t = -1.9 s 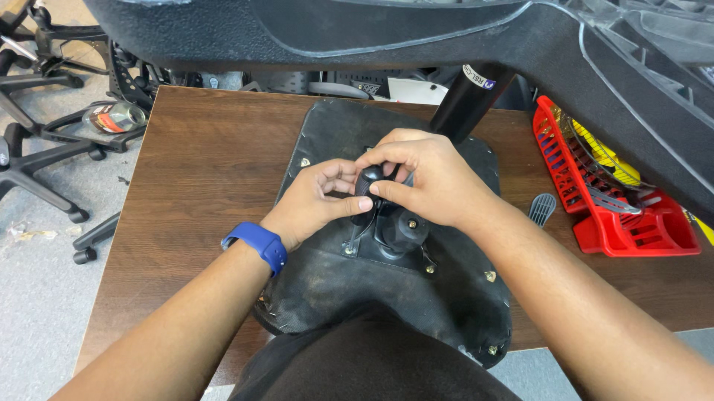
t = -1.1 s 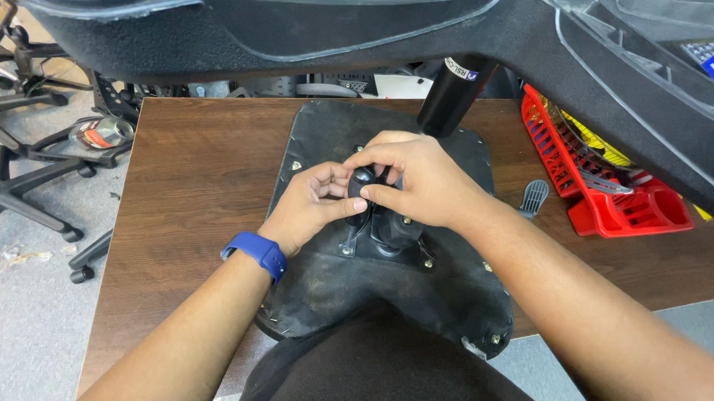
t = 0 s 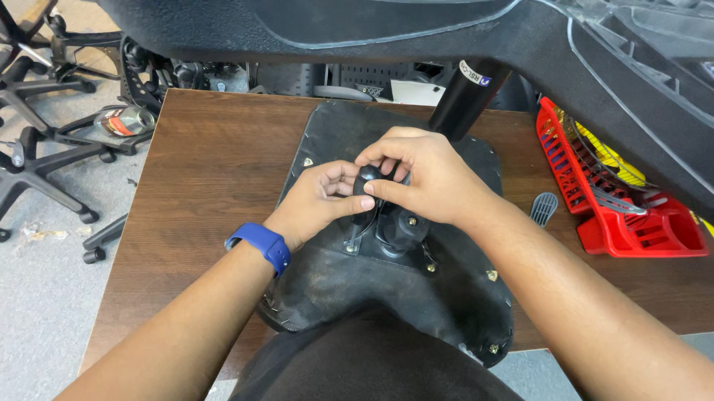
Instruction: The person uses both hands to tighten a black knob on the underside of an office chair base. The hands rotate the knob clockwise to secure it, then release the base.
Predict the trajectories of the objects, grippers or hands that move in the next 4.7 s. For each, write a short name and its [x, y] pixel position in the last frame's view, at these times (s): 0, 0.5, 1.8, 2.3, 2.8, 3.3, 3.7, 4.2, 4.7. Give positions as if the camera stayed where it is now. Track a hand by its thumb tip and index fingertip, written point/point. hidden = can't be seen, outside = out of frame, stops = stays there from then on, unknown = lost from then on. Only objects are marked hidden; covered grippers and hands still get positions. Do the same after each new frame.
right hand: [372, 188]/[362, 164] [375, 191]/[358, 166] [374, 196]/[361, 167] [379, 193]/[362, 167] [378, 194]/[362, 161] [379, 198]/[363, 173] [378, 200]/[364, 173] [372, 199]/[363, 171] [383, 201]/[364, 175]

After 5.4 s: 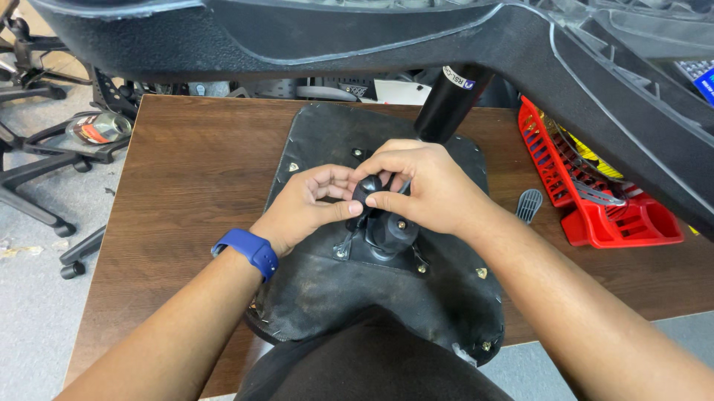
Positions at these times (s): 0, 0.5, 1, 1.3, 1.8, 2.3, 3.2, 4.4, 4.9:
right hand: [367, 204]/[353, 180] [369, 204]/[352, 170] [368, 204]/[352, 178] [371, 198]/[353, 172] [368, 204]/[352, 176] [369, 197]/[351, 172] [362, 200]/[355, 176] [363, 192]/[360, 171] [355, 198]/[370, 176]

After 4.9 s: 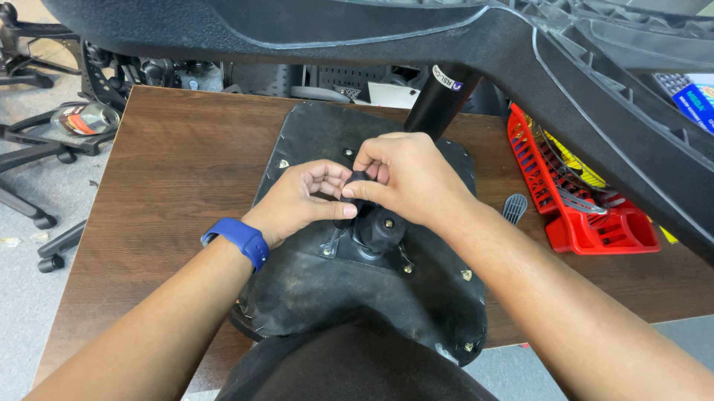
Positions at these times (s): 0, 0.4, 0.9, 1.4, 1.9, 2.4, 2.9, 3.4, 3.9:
right hand: [349, 194]/[364, 173] [351, 187]/[360, 166] [347, 193]/[354, 169] [346, 200]/[344, 178] [349, 190]/[347, 163] [346, 194]/[354, 171] [348, 194]/[351, 170] [355, 186]/[344, 164] [344, 185]/[344, 165]

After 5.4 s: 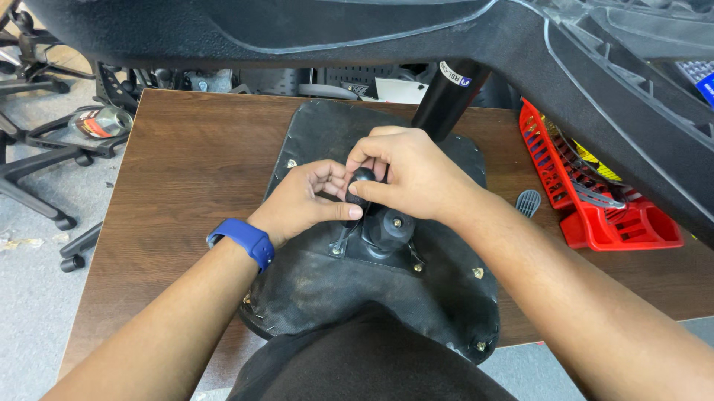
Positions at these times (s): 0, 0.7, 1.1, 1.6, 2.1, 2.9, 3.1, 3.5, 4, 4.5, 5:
left hand: [358, 213]/[357, 186] [358, 209]/[363, 188] [357, 207]/[361, 181] [355, 204]/[358, 177] [358, 204]/[359, 179] [344, 184]/[355, 165] [355, 200]/[359, 174] [355, 200]/[360, 176] [353, 199]/[355, 174] [353, 202]/[356, 172] [352, 201]/[358, 177]
right hand: [356, 191]/[352, 171] [354, 189]/[348, 168] [355, 193]/[345, 166] [356, 187]/[352, 170] [353, 189]/[349, 166] [355, 173]/[363, 165] [350, 175]/[357, 165] [350, 184]/[351, 169] [363, 186]/[344, 165] [359, 187]/[346, 170] [366, 177]/[350, 163]

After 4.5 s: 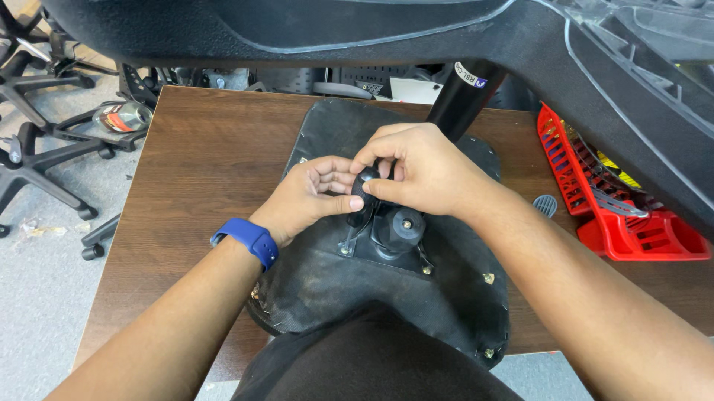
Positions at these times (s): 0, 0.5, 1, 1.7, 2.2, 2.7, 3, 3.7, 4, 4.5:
left hand: [362, 203]/[366, 173] [361, 203]/[367, 179] [361, 204]/[368, 179] [363, 209]/[365, 185] [364, 212]/[363, 186] [365, 205]/[368, 183] [364, 210]/[371, 182] [363, 211]/[370, 186] [361, 210]/[368, 186] [364, 220]/[367, 189]

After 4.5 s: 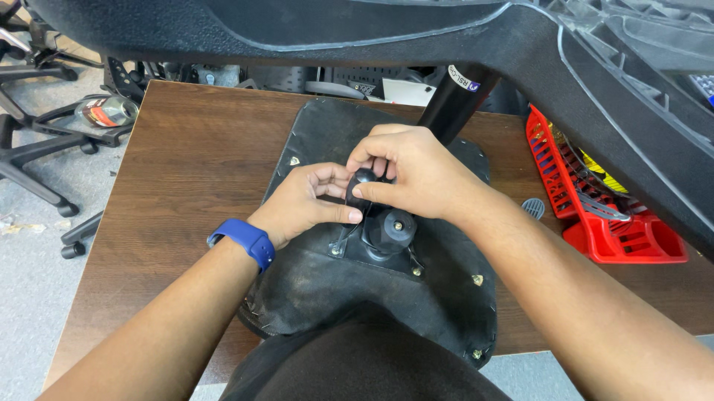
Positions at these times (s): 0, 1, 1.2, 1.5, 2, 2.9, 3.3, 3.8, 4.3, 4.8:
left hand: [358, 218]/[362, 187] [358, 212]/[362, 173] [358, 206]/[363, 173] [357, 201]/[363, 172] [358, 211]/[362, 163] [353, 201]/[359, 175] [354, 202]/[360, 170] [355, 201]/[359, 158] [353, 203]/[355, 163] [349, 195]/[354, 168]
right hand: [356, 194]/[353, 170] [355, 195]/[353, 169] [358, 191]/[351, 171] [361, 188]/[348, 168] [361, 192]/[345, 168] [362, 191]/[348, 166] [362, 186]/[349, 164] [360, 182]/[342, 160] [362, 182]/[348, 163] [359, 187]/[343, 167]

